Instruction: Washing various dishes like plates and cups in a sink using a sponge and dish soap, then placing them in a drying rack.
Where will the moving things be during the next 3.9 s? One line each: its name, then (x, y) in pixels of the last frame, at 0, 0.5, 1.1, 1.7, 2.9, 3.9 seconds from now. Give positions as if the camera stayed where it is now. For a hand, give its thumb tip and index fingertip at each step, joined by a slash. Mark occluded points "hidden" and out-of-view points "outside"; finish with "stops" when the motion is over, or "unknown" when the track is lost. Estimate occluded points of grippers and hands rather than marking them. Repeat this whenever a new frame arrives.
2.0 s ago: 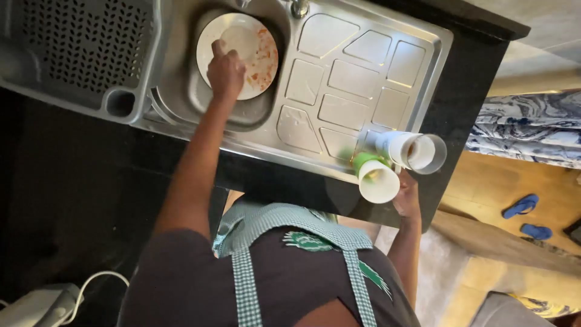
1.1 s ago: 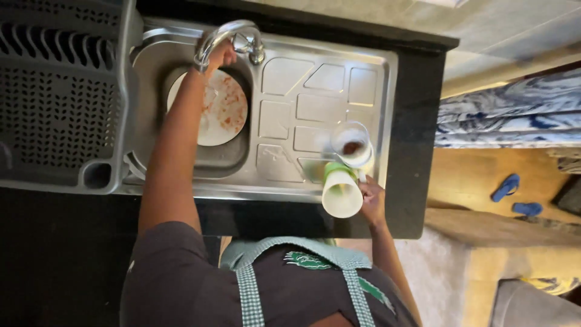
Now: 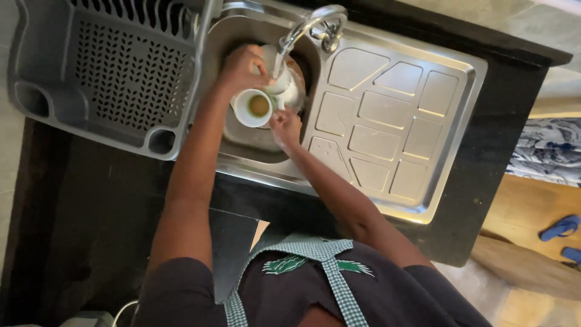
tall frosted plastic tumbler: (253, 107) (256, 84) (257, 92) (251, 50) (272, 54) (284, 83)
green plastic cup: (259, 105) (262, 89) (262, 94) (262, 94) (257, 92) (257, 89)
white mug: (287, 93) (287, 78) (285, 81) (284, 82) (289, 107) (289, 107)
left hand: (275, 84)/(265, 77) (254, 50)/(244, 54) (249, 81)/(250, 80) (238, 52)/(236, 47) (272, 113)/(267, 101) (274, 126)/(275, 114)
right hand: (272, 116)/(278, 124) (271, 102)/(281, 109) (267, 112)/(269, 114) (280, 96)/(296, 81) (292, 49)/(291, 50) outside

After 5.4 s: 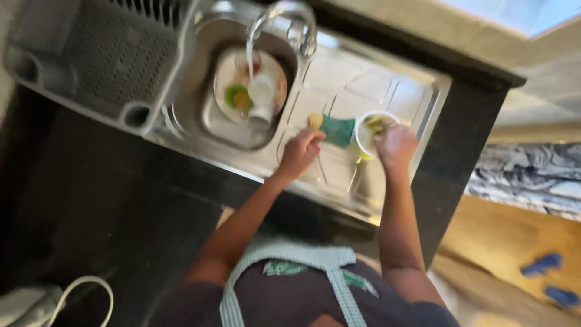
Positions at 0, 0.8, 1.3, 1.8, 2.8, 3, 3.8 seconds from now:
tall frosted plastic tumbler: (261, 90) (261, 90) (261, 90) (261, 90) (261, 90) (261, 90) (261, 73)
yellow-green sponge cloth: (375, 124) (268, 55) (268, 75) (285, 91) (285, 97) (282, 105) (274, 95)
bottle of green dish soap: outside outside (366, 20) (348, 74) outside hidden hidden
left hand: (318, 145)/(326, 136) (264, 52)/(260, 53) (258, 67)/(259, 64) (254, 78)/(280, 80) (258, 85)/(278, 82) (259, 88)/(277, 90) (258, 72)/(257, 76)
right hand: (381, 135)/(389, 134) outside outside (342, 72)/(335, 67) outside outside (274, 98)/(279, 88)

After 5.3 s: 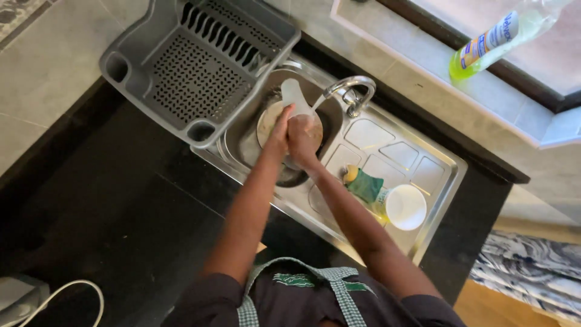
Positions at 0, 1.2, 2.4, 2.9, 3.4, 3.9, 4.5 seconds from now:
tall frosted plastic tumbler: (295, 97) (300, 108) (301, 104) (299, 107) (295, 115) (301, 124) (309, 128)
left hand: (299, 99)/(289, 105) (305, 102)/(284, 96) (307, 100)/(285, 92) (300, 98)/(287, 97) (294, 109)/(293, 119) (298, 117)/(314, 116) (296, 116)/(319, 124)
right hand: (283, 123)/(289, 116) (299, 136)/(297, 135) (297, 134)/(292, 122) (298, 141)/(295, 128) (295, 126)/(299, 127) (293, 107)/(304, 107) (300, 111)/(325, 100)

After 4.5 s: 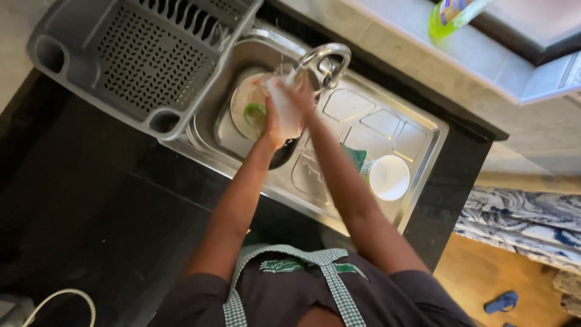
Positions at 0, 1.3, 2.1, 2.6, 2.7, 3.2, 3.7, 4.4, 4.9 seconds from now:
tall frosted plastic tumbler: (285, 107) (275, 100) (284, 83) (284, 82) (284, 82) (272, 111) (287, 118) (142, 72) (142, 72)
yellow-green sponge cloth: hidden (354, 134) (354, 134) (354, 134) (354, 134) (354, 134) (354, 134) (270, 89) (288, 104)
left hand: (270, 94)/(297, 100) (252, 102)/(271, 97) (252, 102)/(264, 85) (259, 108)/(262, 83) (266, 113)/(258, 84) (260, 116)/(247, 98) (286, 125)/(273, 108) (197, 88)/(183, 76) (285, 109)/(269, 94)
right hand: (275, 87)/(302, 72) (292, 81)/(299, 74) (305, 49)/(301, 47) (305, 46)/(304, 46) (304, 47)/(304, 46) (285, 90)/(279, 87) (304, 103)/(312, 96) (272, 108)/(268, 100) (296, 94)/(298, 92)

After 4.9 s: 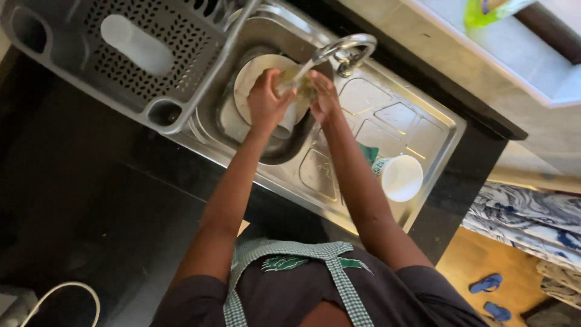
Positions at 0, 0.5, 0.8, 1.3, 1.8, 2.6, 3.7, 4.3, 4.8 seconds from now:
clear drinking glass: (290, 82) (263, 66) (284, 64) (275, 61) (277, 59) (272, 58) (280, 93) (288, 68) (284, 61)
yellow-green sponge cloth: (307, 88) (292, 98) (297, 92) (303, 85) (310, 81) (299, 71) hidden hidden hidden
left hand: (297, 89)/(280, 72) (274, 51)/(255, 44) (286, 45)/(284, 41) (280, 41)/(274, 45) (285, 39)/(277, 38) (266, 32)/(264, 39) (284, 78)/(289, 71) (271, 63)/(298, 70) (266, 60)/(273, 55)
right hand: (308, 73)/(309, 70) (288, 89)/(285, 81) (279, 78)/(276, 64) (283, 86)/(281, 78) (288, 80)/(286, 71) (280, 82)/(271, 80) (283, 67)/(294, 71) (279, 86)/(289, 53) (309, 67)/(313, 55)

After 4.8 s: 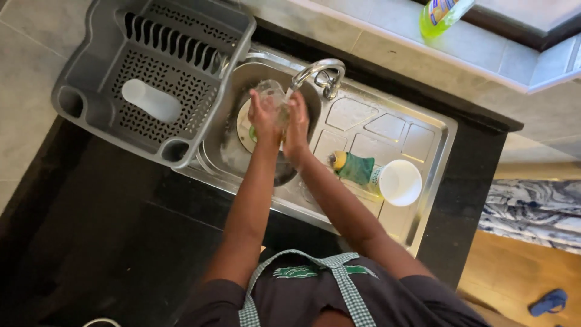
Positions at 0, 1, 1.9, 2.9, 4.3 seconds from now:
clear drinking glass: (271, 100) (273, 112) (277, 101) (285, 107) (171, 90)
yellow-green sponge cloth: hidden hidden (290, 98) (332, 134) (342, 132)
left hand: (256, 101)/(261, 96) (257, 94)/(260, 104) (264, 89)/(268, 95) (280, 103)/(291, 109) (273, 127)/(279, 110)
right hand: (289, 101)/(292, 90) (264, 102)/(261, 86) (287, 96)/(291, 101) (338, 141)/(331, 126) (363, 128)/(353, 113)

